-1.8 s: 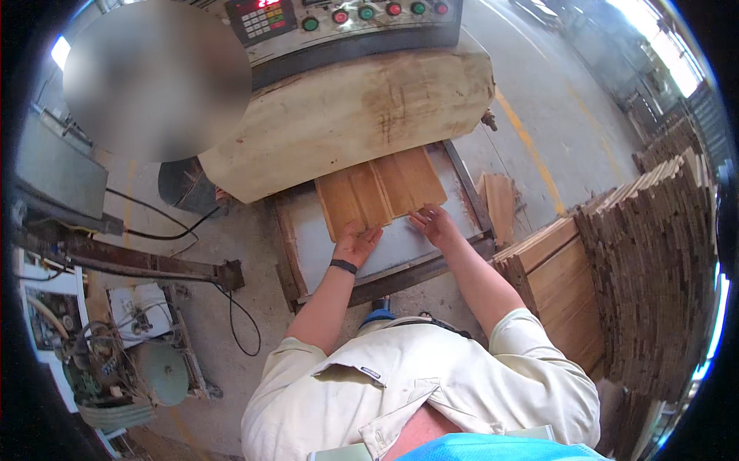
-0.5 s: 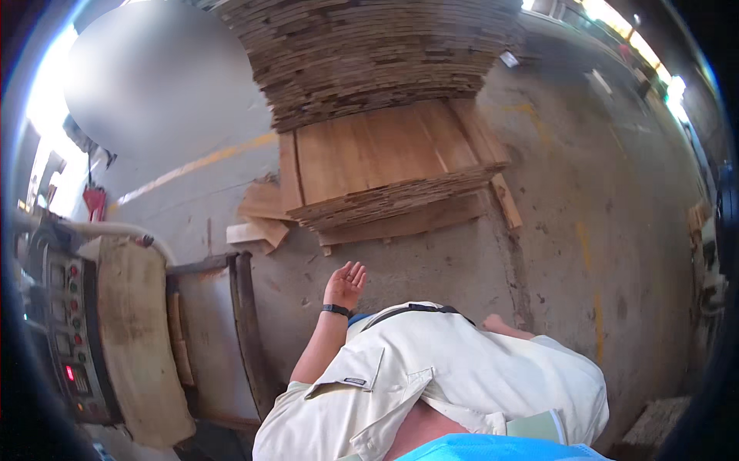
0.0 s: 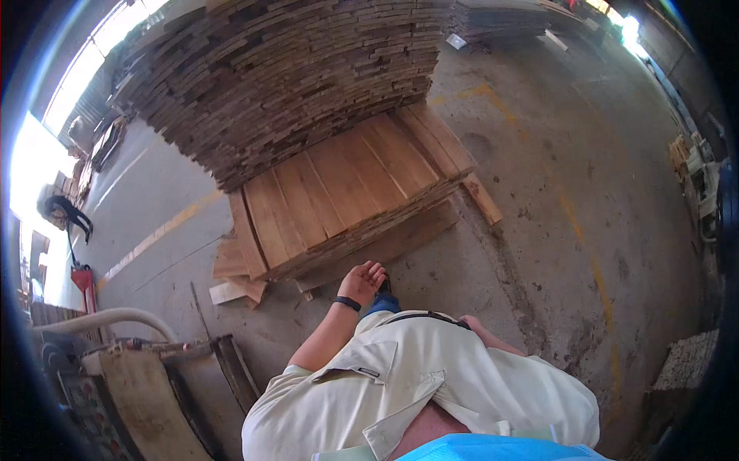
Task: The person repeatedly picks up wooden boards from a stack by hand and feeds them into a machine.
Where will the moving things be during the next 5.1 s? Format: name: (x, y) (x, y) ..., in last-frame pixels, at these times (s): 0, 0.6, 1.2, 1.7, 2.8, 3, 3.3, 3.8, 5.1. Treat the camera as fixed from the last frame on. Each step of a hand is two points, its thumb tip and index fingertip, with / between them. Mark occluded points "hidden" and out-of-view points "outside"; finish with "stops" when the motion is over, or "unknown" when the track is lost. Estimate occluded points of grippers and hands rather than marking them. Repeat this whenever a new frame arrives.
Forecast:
wide wooden board: (360, 173) (360, 173) (360, 173) (379, 166) (353, 197) (353, 212) (353, 245) (287, 337) (247, 449)
wide cracked wooden board: (433, 139) (433, 139) (433, 139) (434, 138) (446, 185) (448, 190) (452, 211) (391, 256) (225, 408)
left hand: (364, 265)/(370, 263) (389, 206)/(393, 208) (412, 197)/(415, 204) (406, 195)/(409, 198) (343, 230)/(347, 230) (348, 244)/(350, 243) (354, 278)/(356, 277) (321, 382)/(319, 371) (291, 449)/(292, 443)
right hand: (456, 324)/(458, 320) (468, 256)/(468, 255) (463, 178)/(462, 184) (460, 165)/(459, 173) (468, 225)/(463, 226) (468, 225)/(465, 225) (472, 243)/(471, 239) (442, 279)/(435, 266) (265, 393)/(269, 388)

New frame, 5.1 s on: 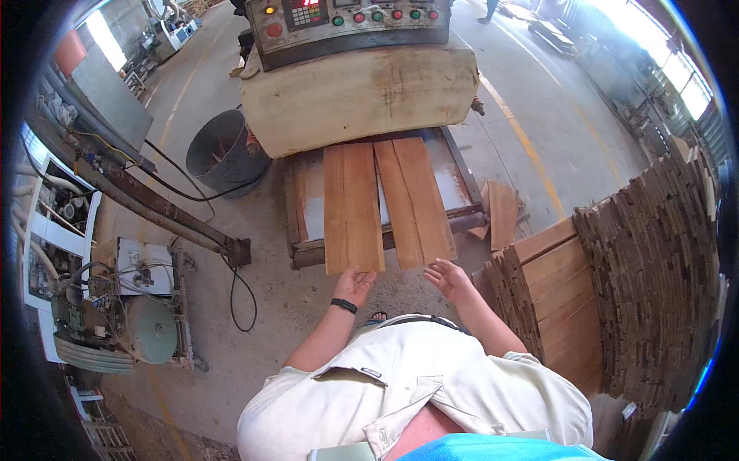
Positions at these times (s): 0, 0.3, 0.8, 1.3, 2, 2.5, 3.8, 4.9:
wide wooden board: (352, 207) (353, 200) (350, 180) (347, 168) (350, 157) (350, 157) hidden hidden
wide cracked wooden board: (415, 202) (411, 190) (402, 171) (397, 159) (398, 147) (398, 147) hidden hidden
narrow wooden board: (545, 241) (545, 241) (545, 241) (545, 241) (545, 241) (545, 241) (545, 239) (560, 229)
left hand: (356, 266)/(359, 265) (358, 254)/(363, 255) (355, 216)/(361, 216) (349, 194)/(356, 195) (382, 208)/(386, 210) (451, 283)/(455, 284) (513, 251)/(507, 256) (538, 240)/(535, 240)
right hand: (438, 260)/(434, 260) (437, 244)/(429, 247) (420, 202)/(415, 208) (413, 179)/(410, 183) (447, 219)/(441, 217) (454, 393)/(452, 393) (526, 298)/(512, 302) (558, 296)/(553, 296)

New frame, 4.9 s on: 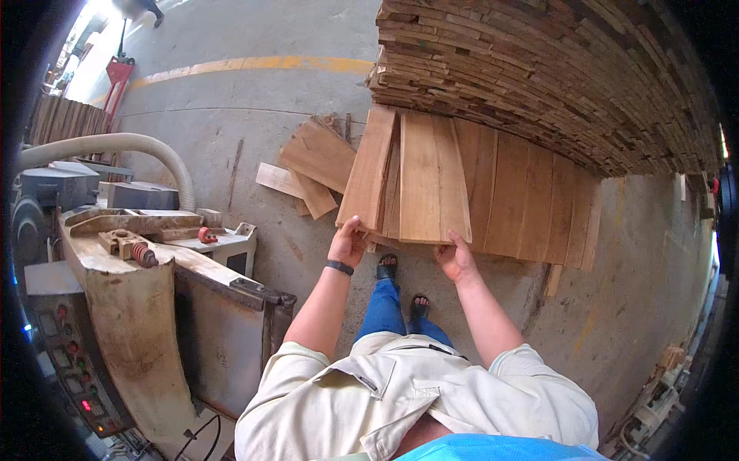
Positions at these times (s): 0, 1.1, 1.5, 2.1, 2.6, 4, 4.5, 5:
narrow wooden board: (366, 168) (253, 434) (237, 430) (219, 391) (202, 379) (199, 376) (199, 376) hidden
wide wooden board: (434, 177) (365, 314) (271, 345) (228, 332) (212, 323) (184, 320) (184, 320) hidden
left hand: (357, 219)/(357, 213) (297, 440)/(278, 438) (294, 431)/(271, 430) (268, 397)/(251, 391) (232, 380)/(216, 373) (424, 372)/(425, 360) (455, 331)/(455, 318) (449, 260)/(442, 262)
right hand: (451, 233)/(447, 230) (443, 366)/(431, 345) (329, 373)/(324, 361) (266, 356)/(273, 345) (225, 336)/(233, 327) (490, 384)/(491, 383) (487, 359)/(486, 356) (501, 296)/(498, 292)

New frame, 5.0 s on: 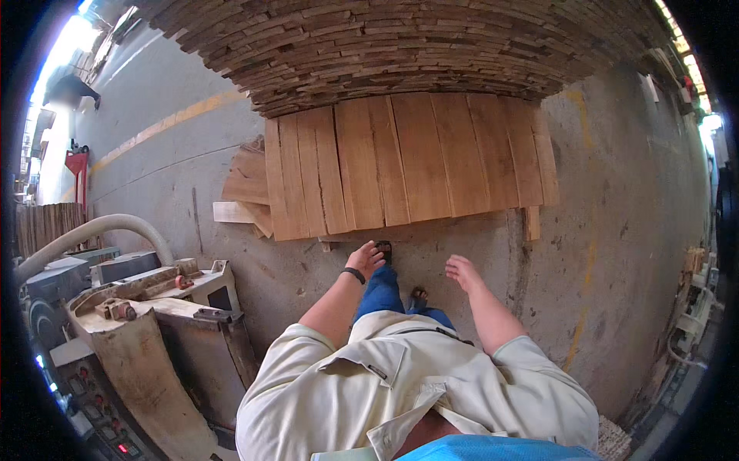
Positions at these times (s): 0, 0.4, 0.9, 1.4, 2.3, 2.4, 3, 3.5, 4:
wide split wooden board: (371, 164) (371, 164) (371, 161) (353, 187) (278, 384) (264, 400) (245, 422) (238, 410) (233, 414)
plain wooden board: (420, 158) (420, 158) (425, 154) (431, 182) (392, 276) (362, 297) (241, 375) (225, 385) (216, 384)
left hand: (372, 242)/(373, 245) (368, 218)/(376, 230) (367, 219)/(372, 223) (350, 236)/(355, 237) (319, 416)/(316, 404) (310, 427)/(304, 414) (287, 433)/(284, 425) (286, 418)/(286, 408) (270, 414)/(270, 407)
right hand: (450, 262)/(449, 258) (430, 213)/(432, 222) (442, 208)/(438, 210) (452, 231)/(447, 228) (447, 304)/(437, 288) (429, 320)/(416, 304) (284, 375)/(280, 365) (276, 381)/(277, 375) (253, 377)/(256, 372)

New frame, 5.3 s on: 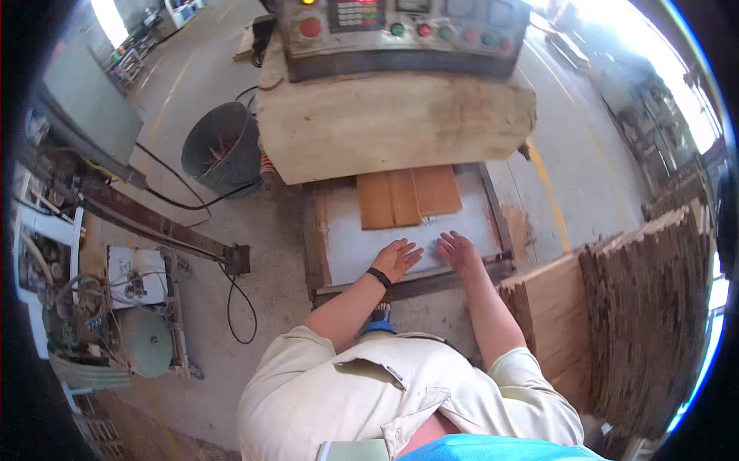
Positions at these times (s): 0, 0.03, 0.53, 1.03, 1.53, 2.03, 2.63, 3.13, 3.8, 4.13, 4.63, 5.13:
plain wooden board: (563, 386) (563, 386) (563, 386) (563, 386) (563, 386) (563, 386) (563, 386) (568, 383) (581, 380) (571, 377) (551, 383) (526, 371)
plain wooden board: (562, 405) (562, 405) (562, 405) (562, 405) (562, 405) (562, 405) (562, 405) (564, 401) (572, 412) (553, 422) (545, 426) (550, 383)
left hand: (405, 241)/(408, 242) (409, 245)/(412, 247) (467, 332)/(470, 332) (500, 405)/(501, 408) (531, 404)/(530, 408) (549, 393)/(547, 395) (533, 394)/(527, 395) (542, 395)/(534, 396) (562, 382)/(559, 382) (550, 376)/(546, 377) (526, 388)/(524, 387) (481, 396)/(483, 381)
right hand: (461, 237)/(454, 232) (463, 241)/(456, 237) (456, 409)/(454, 410) (393, 459)/(392, 459) (431, 448)/(429, 448) (494, 440)/(493, 437) (530, 422)/(524, 419) (538, 422)/(533, 419) (549, 426)/(546, 424) (523, 439)/(520, 434) (521, 444)/(523, 442) (531, 426)/(533, 413)

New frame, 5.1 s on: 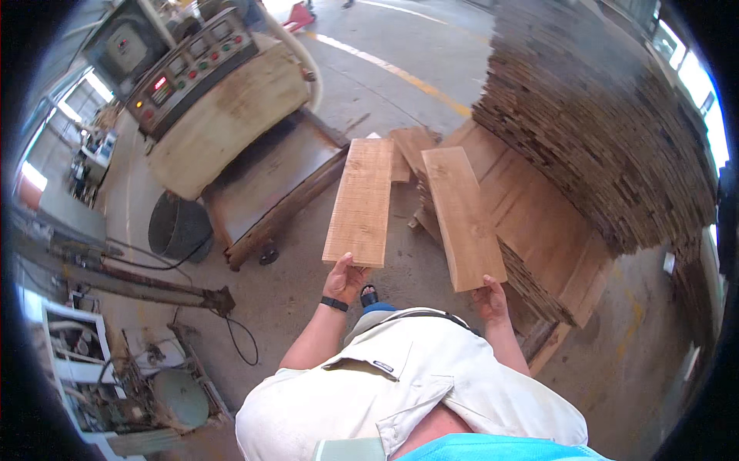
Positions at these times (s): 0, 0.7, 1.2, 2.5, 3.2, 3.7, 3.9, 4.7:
plain wooden board: (360, 203) (215, 217) (235, 208) (227, 180) (227, 174) (227, 174) (227, 174) hidden
plain wooden board: (463, 218) (317, 190) (298, 171) (276, 147) (275, 143) (275, 143) (275, 143) hidden
left hand: (352, 257)/(356, 246) (246, 267)/(229, 256) (268, 249)/(266, 235) (248, 205)/(244, 194) (293, 193)/(293, 179) (386, 266)/(398, 255) (415, 294)/(429, 287) (518, 279)/(526, 274)
right hand: (487, 278)/(486, 265) (351, 220)/(351, 217) (333, 204)/(335, 204) (289, 148)/(292, 152) (405, 235)/(408, 233) (385, 406)/(386, 408) (372, 405)/(374, 406) (484, 378)/(486, 377)

